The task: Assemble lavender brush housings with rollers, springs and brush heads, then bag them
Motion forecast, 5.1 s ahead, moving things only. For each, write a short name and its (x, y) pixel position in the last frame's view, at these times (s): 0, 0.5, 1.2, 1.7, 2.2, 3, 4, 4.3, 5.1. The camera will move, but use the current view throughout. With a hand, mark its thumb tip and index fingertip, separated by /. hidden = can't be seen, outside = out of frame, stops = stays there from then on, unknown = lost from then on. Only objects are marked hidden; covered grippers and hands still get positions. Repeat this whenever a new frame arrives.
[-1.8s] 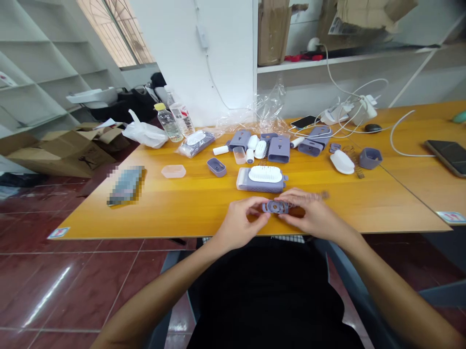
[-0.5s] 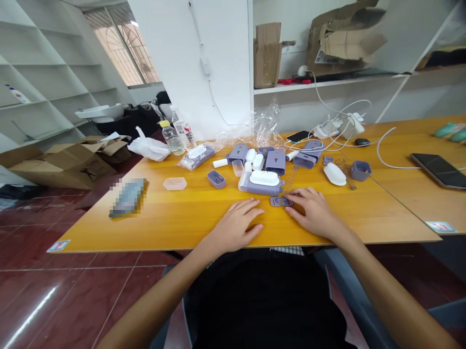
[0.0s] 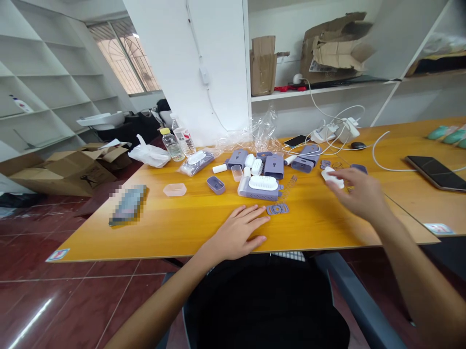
small lavender plate with coil spring: (277, 208) (277, 208) (277, 208) (277, 208) (269, 213) (269, 216) (264, 217) (264, 218) (267, 220)
lavender end cap: (358, 170) (355, 173) (302, 194) (292, 199) (287, 205) (290, 194) stops
left hand: (265, 240)/(270, 220) (265, 239)/(269, 221) (264, 237)/(270, 221) (264, 237)/(269, 222) (264, 235)/(269, 216) (264, 235)/(267, 219) (258, 228)/(266, 219) stops
right hand: (327, 182)/(325, 176) (342, 175)/(354, 174) (308, 198)/(306, 192) (293, 207)/(290, 199) (286, 210)/(285, 206) (274, 218)/(270, 204) (267, 220)/(263, 217) (269, 222)/(265, 219) (273, 226)/(266, 223)

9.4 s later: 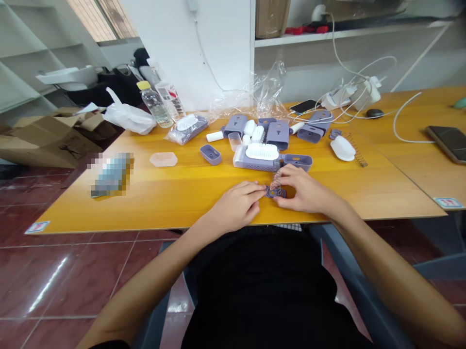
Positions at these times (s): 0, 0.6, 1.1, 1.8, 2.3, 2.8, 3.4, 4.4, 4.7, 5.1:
small lavender plate with coil spring: (275, 191) (275, 190) (276, 191) (277, 191) (277, 192) (276, 191) (274, 189) (266, 194) stops
lavender end cap: (297, 163) (297, 163) (297, 163) (297, 163) (297, 163) (297, 163) (297, 163) (308, 142) (312, 133) (300, 120)
left hand: (258, 203)/(270, 193) (258, 204)/(271, 196) (258, 203)/(268, 194) (258, 204)/(270, 197) (259, 205)/(271, 197) (258, 205)/(271, 198) (258, 203)/(271, 194) (254, 203)/(261, 196) (251, 190)/(248, 180) (273, 169)/(268, 156)
right hand: (273, 198)/(270, 193) (272, 194)/(270, 192) (274, 197)/(272, 194) (273, 197)/(270, 195) (275, 197)/(272, 196) (274, 195)/(275, 197) (270, 195)/(268, 185) (308, 154)/(307, 154) (307, 143)/(309, 141) (289, 144)/(302, 111)

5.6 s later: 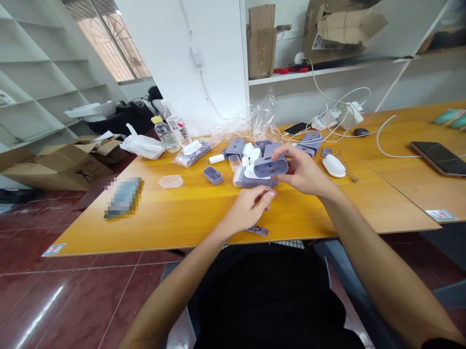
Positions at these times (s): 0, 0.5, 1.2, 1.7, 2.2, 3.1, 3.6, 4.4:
small lavender plate with coil spring: (256, 230) (248, 225) (249, 225) (250, 223) (274, 196) (293, 182) stops
lavender end cap: (271, 168) (264, 172) (260, 173) (256, 176) (291, 157) (308, 152) (304, 155) (313, 141)
left hand: (272, 192)/(275, 199) (263, 181)/(266, 194) (262, 179)/(266, 193) (261, 180)/(262, 195) (271, 199)/(273, 188) (263, 205)/(268, 193) (255, 199)/(261, 182) (250, 202)/(249, 168)
right hand: (267, 180)/(274, 163) (264, 185)/(266, 172) (263, 182)/(260, 173) (261, 182)/(254, 179) (293, 166)/(291, 153) (304, 166)/(299, 149) (301, 168)/(298, 152) (298, 155)/(314, 137)

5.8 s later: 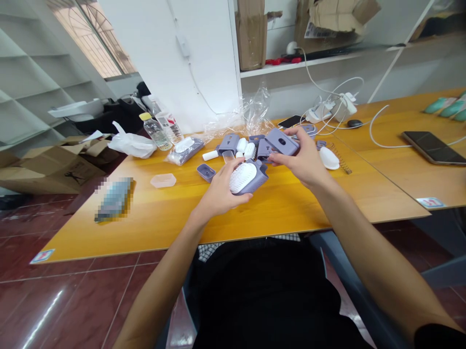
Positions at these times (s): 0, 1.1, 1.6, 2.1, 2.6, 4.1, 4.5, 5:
lavender end cap: (282, 142) (269, 155) (266, 158) (267, 158) (267, 158) (266, 159) (264, 159) (262, 163)
right hand: (268, 157)/(280, 137) (261, 162)/(266, 155) (259, 162)/(263, 157) (259, 165)/(266, 154) (260, 161)/(264, 155) (257, 164)/(266, 158) (257, 164)/(265, 159) (255, 168)/(262, 163)

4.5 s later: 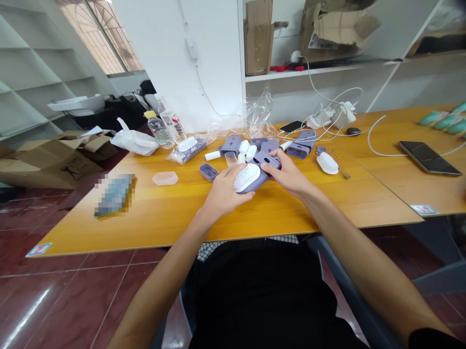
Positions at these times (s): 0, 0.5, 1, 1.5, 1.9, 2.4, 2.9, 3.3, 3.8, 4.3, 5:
lavender end cap: (267, 161) (265, 165) (276, 189) (279, 196) (278, 199) (277, 199) (278, 200) (279, 200) (281, 188) stops
lavender housing with white brush head: (248, 179) (248, 179) (252, 193) (251, 196) (250, 199) (250, 199) (251, 201) (251, 201) (255, 190) stops
left hand: (250, 192)/(248, 165) (250, 192)/(247, 166) (253, 209)/(258, 177) (239, 208)/(236, 181) (239, 213)/(236, 190) (239, 215)/(237, 189) (239, 217)/(238, 192) (241, 217)/(238, 192) (238, 205)/(232, 182) (227, 201)/(234, 189) (219, 198)/(219, 185)
right hand: (261, 165)/(268, 161) (258, 169)/(264, 164) (276, 204)/(277, 182) (279, 208)/(275, 184) (280, 212)/(273, 186) (278, 211)/(272, 186) (280, 211)/(272, 186) (280, 213)/(273, 186) (280, 200)/(277, 176) (287, 197)/(279, 177) (293, 193)/(291, 180)

